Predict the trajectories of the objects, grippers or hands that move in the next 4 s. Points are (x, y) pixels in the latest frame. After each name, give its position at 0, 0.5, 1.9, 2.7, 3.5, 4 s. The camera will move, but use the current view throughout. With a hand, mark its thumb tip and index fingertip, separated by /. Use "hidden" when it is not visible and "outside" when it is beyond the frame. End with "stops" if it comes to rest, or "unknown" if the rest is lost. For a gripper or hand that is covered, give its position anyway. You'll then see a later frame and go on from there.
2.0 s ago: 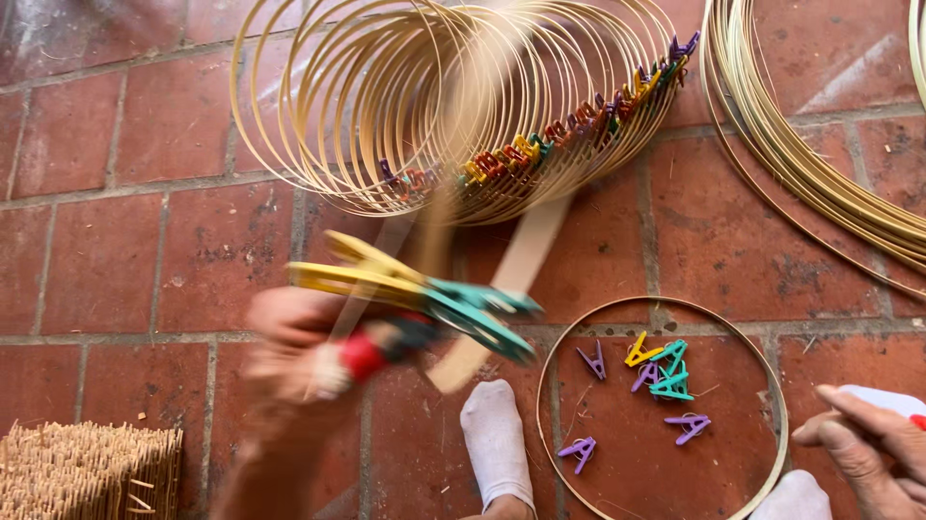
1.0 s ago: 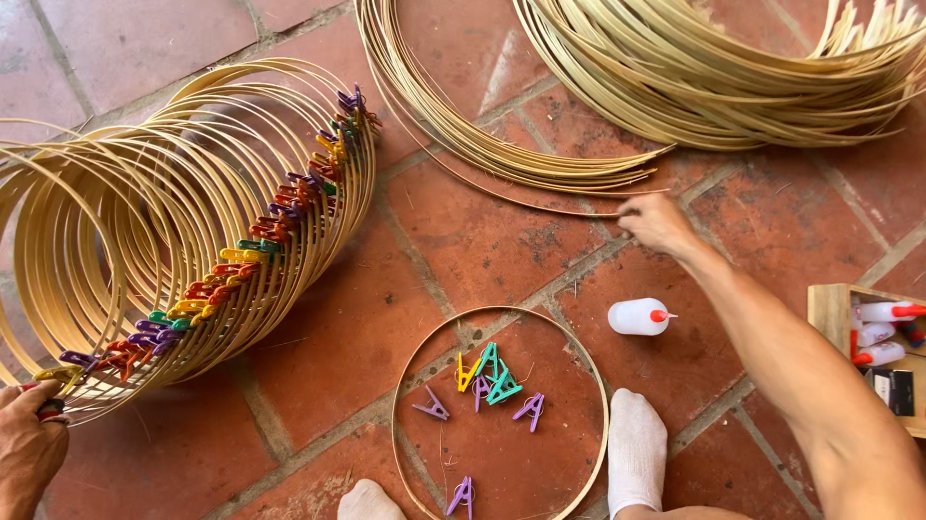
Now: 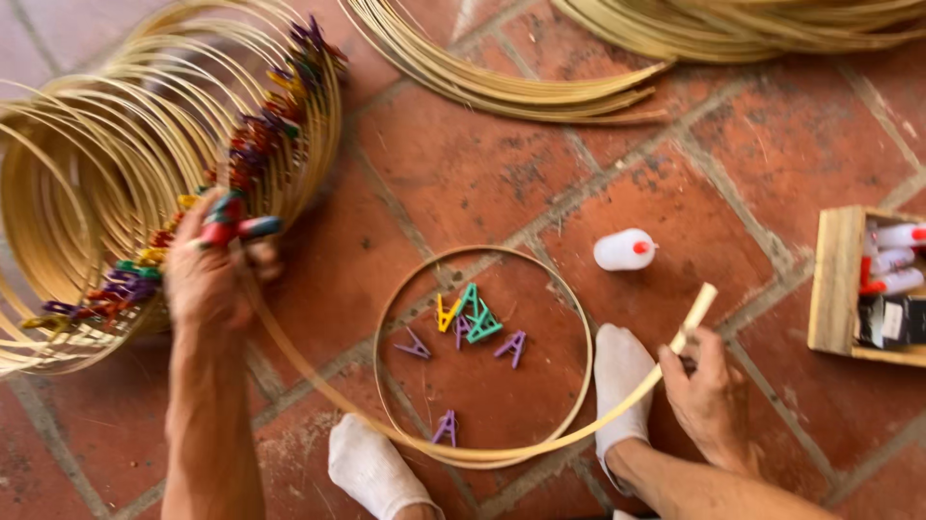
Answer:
bamboo strip for a hoop: (391, 433) (392, 470) (468, 494) (482, 468) (473, 474) (504, 475)
left hand: (219, 212)/(225, 195) (305, 365)/(289, 348) (369, 353)/(371, 333) (461, 338)/(500, 313) (383, 366)/(405, 324) (452, 498)/(485, 444)
right hand: (659, 348)/(684, 326) (581, 312)/(585, 282) (543, 318)/(529, 301) (523, 326)/(520, 318) (558, 369)/(543, 366) (539, 467)/(532, 466)

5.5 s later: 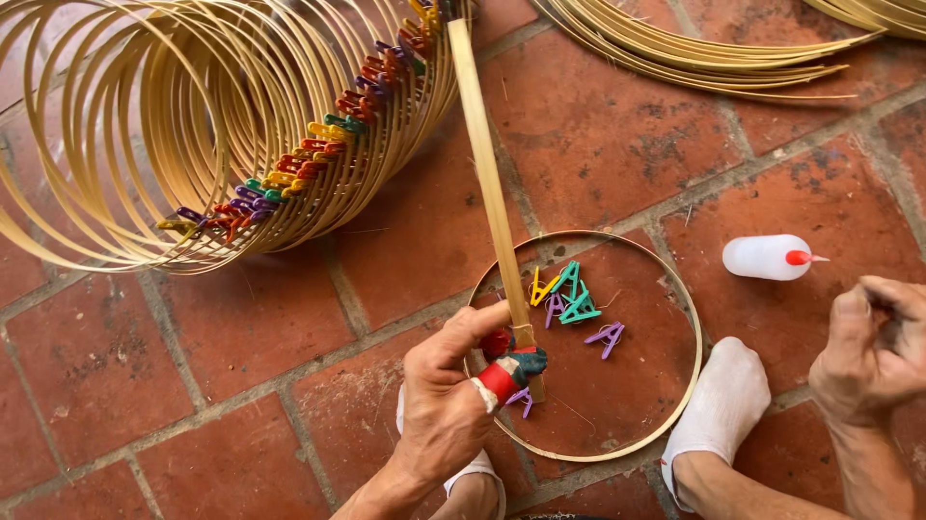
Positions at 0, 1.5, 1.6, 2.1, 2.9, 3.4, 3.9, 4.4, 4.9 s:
bamboo strip for a hoop: (489, 202) (500, 261) (503, 261) (506, 268) (484, 264) (500, 273) (513, 280) (521, 275) (526, 269)
white glue bottle with red nozzle: (767, 257) (741, 344) (743, 348) (742, 355) (767, 267) stops
purple clothespin: (606, 338) (606, 338) (606, 338) (606, 338) (606, 338) (616, 338) (593, 406) (527, 446) (570, 450)
left hand: (534, 364)/(530, 317) (579, 411)/(562, 326) (580, 411)/(562, 327) (571, 415)/(557, 331) (510, 415)/(497, 353) (525, 416)/(520, 364) (539, 435)/(541, 384) (540, 447)/(548, 392) (530, 440)/(520, 389)
right hand: (805, 299)/(851, 279) (665, 454)/(681, 322) (670, 460)/(673, 342) (712, 399)/(643, 426) (749, 305)/(782, 290) (620, 345)/(620, 319) (638, 411)/(614, 372) (616, 418)/(584, 373) (583, 312)/(593, 306)

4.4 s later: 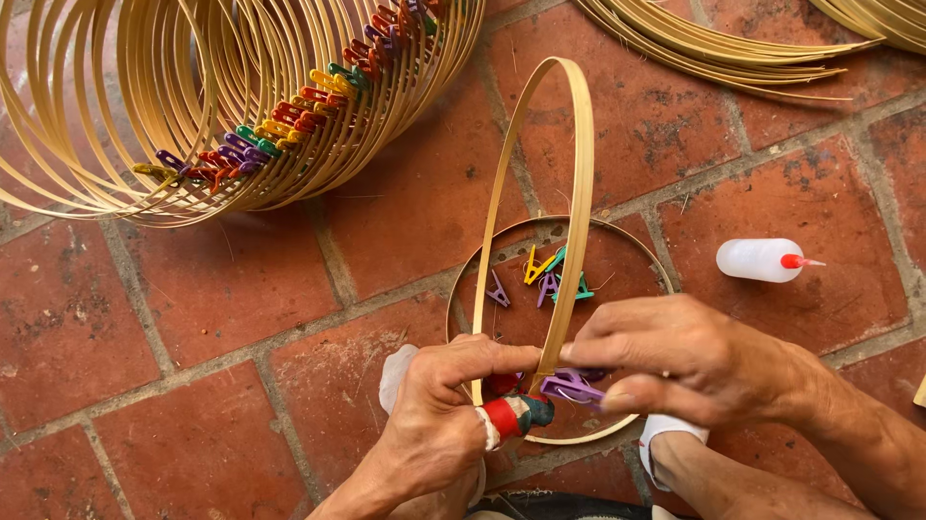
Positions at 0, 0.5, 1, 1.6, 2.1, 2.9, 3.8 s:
bamboo strip for a hoop: (535, 238) (536, 236) (580, 270) (512, 253) outside (123, 97) (223, 49)
purple clothespin: (573, 387) (651, 403) (655, 472) hidden outside (170, 162) (217, 127)
teal clothespin: (580, 289) (567, 293) (668, 381) (439, 391) outside (151, 174) (205, 145)
thin curved bamboo strip: hidden hidden hidden hidden hidden (568, 4) (518, 74)
left hand: (537, 418)/(548, 363) (526, 412)/(518, 361) (562, 434)/(556, 417) (532, 405)/(535, 374) outside (163, 227)/(155, 203) (564, 145)/(581, 151)
right hand: (616, 390)/(586, 345) (571, 296)/(581, 292) (673, 389)/(637, 300) (700, 319)/(734, 222) (693, 289)/(685, 264) (745, 92)/(737, 105) (669, 237)/(676, 204)

